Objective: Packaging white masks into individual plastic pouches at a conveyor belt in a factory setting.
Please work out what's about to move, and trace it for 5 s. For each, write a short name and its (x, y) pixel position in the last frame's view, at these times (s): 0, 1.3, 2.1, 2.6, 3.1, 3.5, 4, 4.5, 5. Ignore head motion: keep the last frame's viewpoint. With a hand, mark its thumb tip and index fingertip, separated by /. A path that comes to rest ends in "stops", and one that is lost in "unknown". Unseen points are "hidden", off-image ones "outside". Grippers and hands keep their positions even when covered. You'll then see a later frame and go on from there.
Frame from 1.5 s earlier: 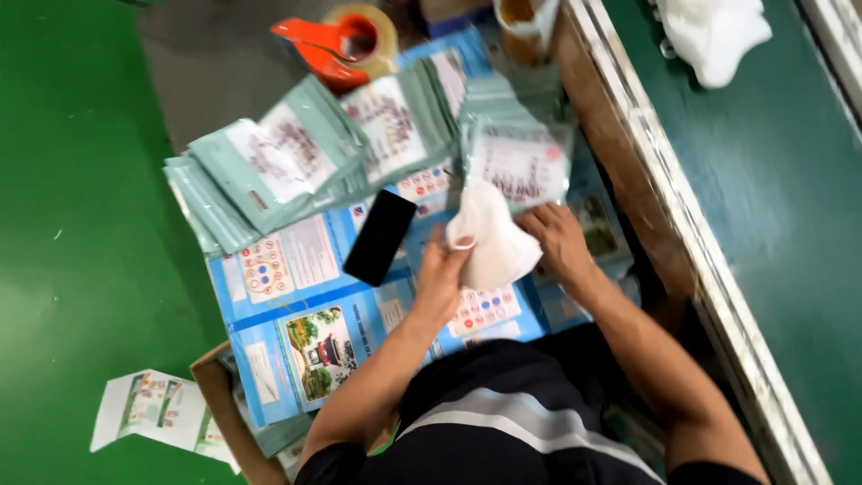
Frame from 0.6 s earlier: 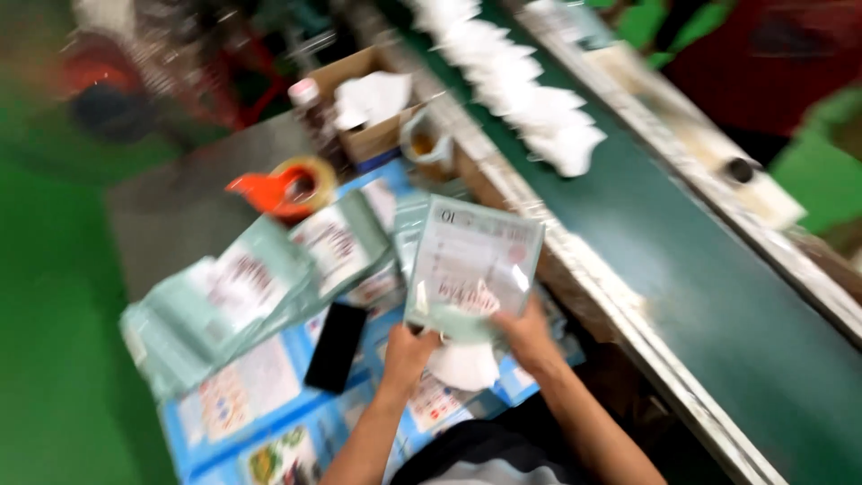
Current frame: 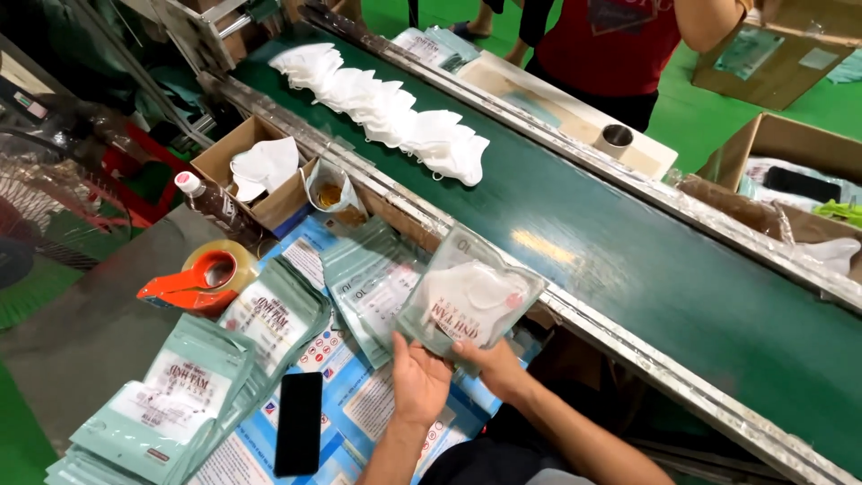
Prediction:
stack of white masks: (471, 296) hidden hidden (859, 404) (859, 366) stops
green printed plastic pouch: (469, 296) (500, 374) (571, 347) (858, 414) (861, 362) stops
stack of white masks: (451, 148) (451, 148) (451, 148) (551, 209) (574, 227) (570, 198) (572, 219) (572, 225) (589, 205)
left hand: (405, 332)/(432, 316) (464, 378)/(468, 363) (514, 353)/(511, 347) (557, 220)/(527, 203) (559, 282)/(560, 211) (549, 222)/(544, 194) (554, 250)/(547, 204) (561, 251)/(553, 206) (576, 252)/(554, 192)
right hand: (454, 348)/(448, 330) (496, 373)/(492, 362) (586, 364)/(568, 351) outside (582, 225)/(601, 213) (601, 219)/(637, 172) (552, 260)/(623, 192) (548, 270)/(567, 215) (598, 225)/(581, 206)

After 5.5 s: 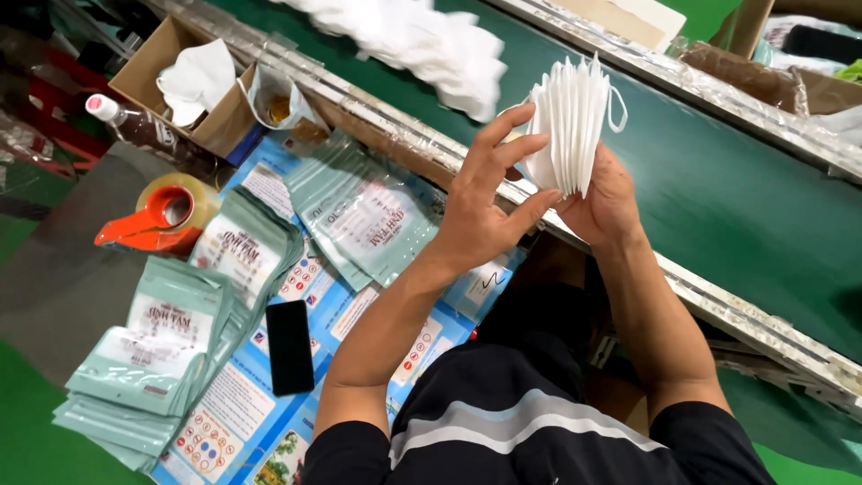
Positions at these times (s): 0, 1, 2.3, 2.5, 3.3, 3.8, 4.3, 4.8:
stack of white masks: (571, 125) (775, 165) (452, 280) (424, 293) (381, 304) (396, 289) (398, 307) (410, 299)
green printed plastic pouch: (370, 222) (370, 222) (370, 222) (370, 222) (360, 221) (379, 235) (378, 246) (384, 246)
left hand: (556, 196)/(543, 136) (470, 108)/(464, 93) (426, 273)/(422, 267) (428, 307)/(383, 285) (374, 324)/(370, 310) (376, 293)/(380, 280) (384, 291)/(382, 288) (391, 292)/(386, 275)
right hand: (597, 144)/(560, 124) (746, 203)/(705, 152) (465, 283)/(450, 263) (450, 306)/(441, 283) (430, 240)/(420, 232) (410, 280)/(398, 266) (408, 292)/(410, 287) (426, 287)/(439, 258)

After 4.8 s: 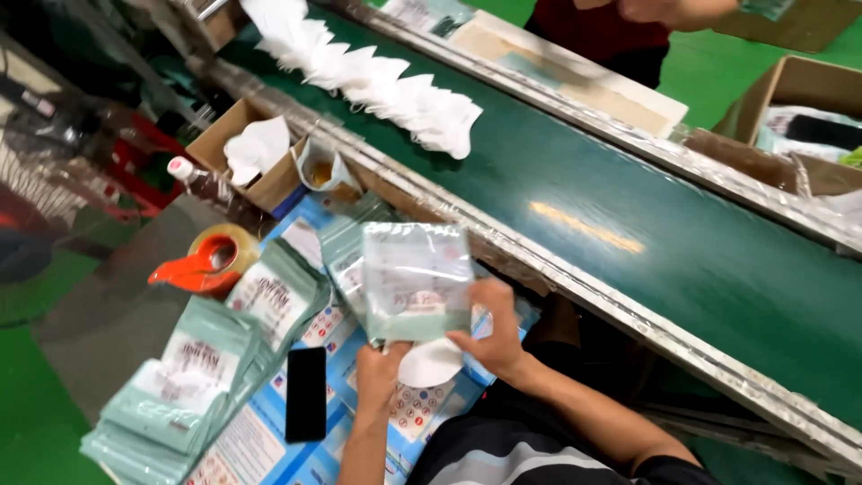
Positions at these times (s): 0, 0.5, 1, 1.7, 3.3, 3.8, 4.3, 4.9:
stack of white masks: (430, 345) (456, 326) (461, 306) hidden (850, 334) (850, 334) (850, 334) hidden
green printed plastic pouch: (418, 282) (478, 259) (449, 304) (475, 319) (854, 349) stops
stack of white masks: hidden hidden (533, 166) (533, 166) (536, 160) (599, 203) (616, 208) (567, 175)
left hand: (411, 341)/(407, 325) (438, 351)/(439, 344) (412, 329)/(422, 316) (455, 356)/(457, 342) (548, 160)/(517, 154) (569, 216)/(554, 171) (571, 234)/(565, 178) (552, 220)/(561, 167)
right hand: (444, 336)/(459, 309) (471, 305)/(469, 282) (456, 390)/(448, 375) (479, 354)/(477, 339) unknown

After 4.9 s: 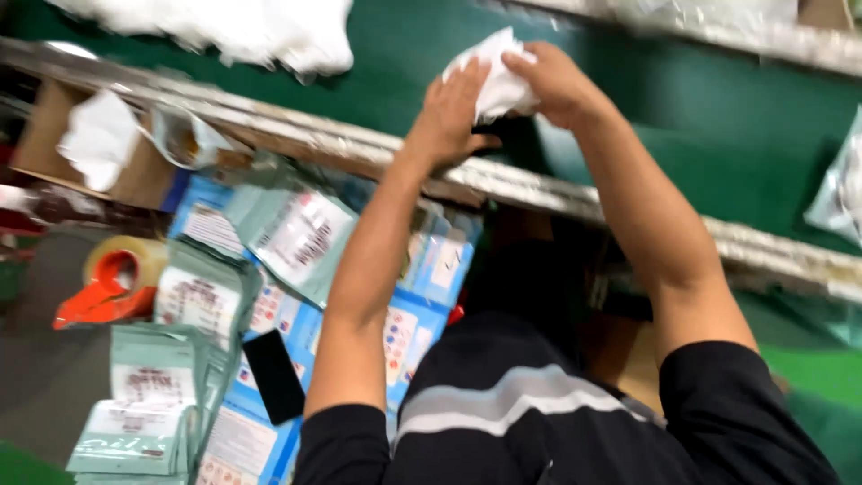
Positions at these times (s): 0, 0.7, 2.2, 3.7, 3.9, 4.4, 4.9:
stack of white masks: (492, 75) (497, 86) (536, 100) (453, 176) (469, 222) (362, 300) (356, 293)
green printed plastic pouch: (304, 238) (304, 238) (304, 238) (304, 238) (304, 238) (264, 237) (271, 247)
left hand: (488, 131)/(484, 65) (490, 120)/(482, 81) (523, 154)/(487, 87) (471, 249)/(449, 220) (445, 294)/(386, 235) (366, 321)/(353, 316) (339, 311)/(344, 294)
right hand: (518, 53)/(512, 56) (488, 146)/(538, 35) (550, 122)/(535, 100) (490, 179)/(455, 169) (479, 234)/(477, 198) (385, 254)/(371, 245) (374, 262)/(360, 253)

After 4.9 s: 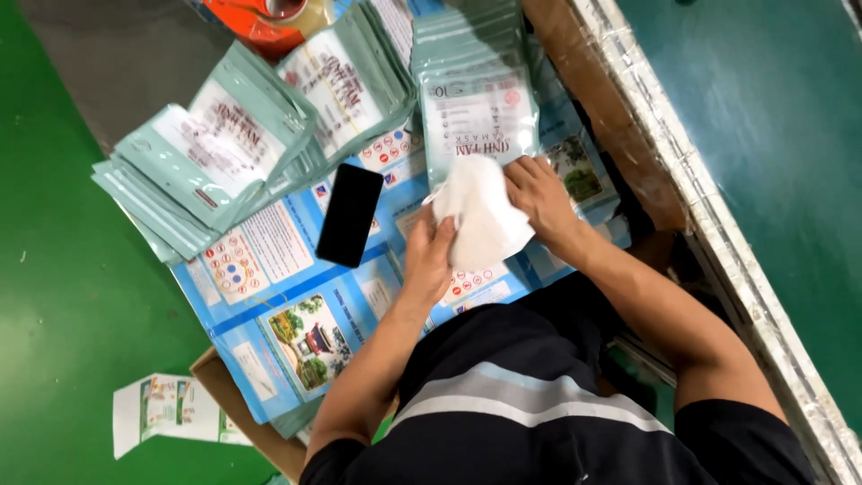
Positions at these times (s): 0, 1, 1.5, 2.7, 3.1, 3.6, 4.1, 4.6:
stack of white masks: (480, 213) (554, 212) (625, 189) hidden hidden hidden hidden outside
green printed plastic pouch: (480, 124) (636, 117) (626, 179) outside outside outside outside outside
stack of white masks: hidden hidden hidden hidden hidden (828, 35) (813, 67) (797, 109)
left hand: (448, 216)/(452, 199) (502, 224)/(502, 199) (505, 187)/(516, 188) (602, 234)/(616, 220) (616, 235)/(644, 229) (715, 243)/(724, 224) (771, 89)/(741, 56) (704, 174)/(764, 64)
right hand: (504, 191)/(499, 173) (560, 193)/(564, 163) (530, 241)/(536, 209) (639, 252)/(650, 240) (667, 258)/(678, 246) (849, 329)/(839, 325) outside (819, 109)/(823, 111)

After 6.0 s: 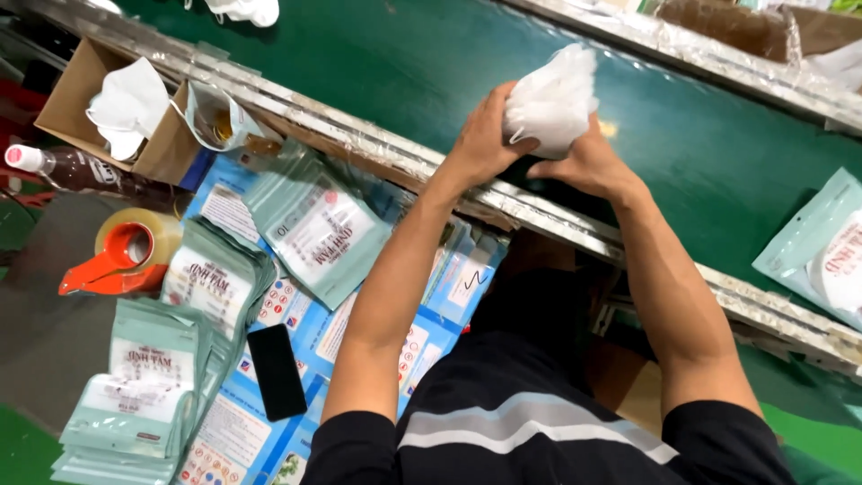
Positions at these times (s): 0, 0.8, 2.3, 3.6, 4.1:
stack of white masks: (552, 101) (528, 112) (308, 296) (381, 297) (394, 233)
green printed plastic pouch: (321, 232) (321, 232) (313, 216) (347, 222) (394, 204)
left hand: (539, 143)/(519, 80) (491, 142)/(477, 111) (327, 313)/(327, 297) (370, 297)/(362, 281) (361, 278)/(381, 263)
right hand: (530, 172)/(555, 90) (529, 183)/(530, 118) (379, 244)/(361, 235) (381, 271)/(381, 230) (404, 265)/(406, 233)

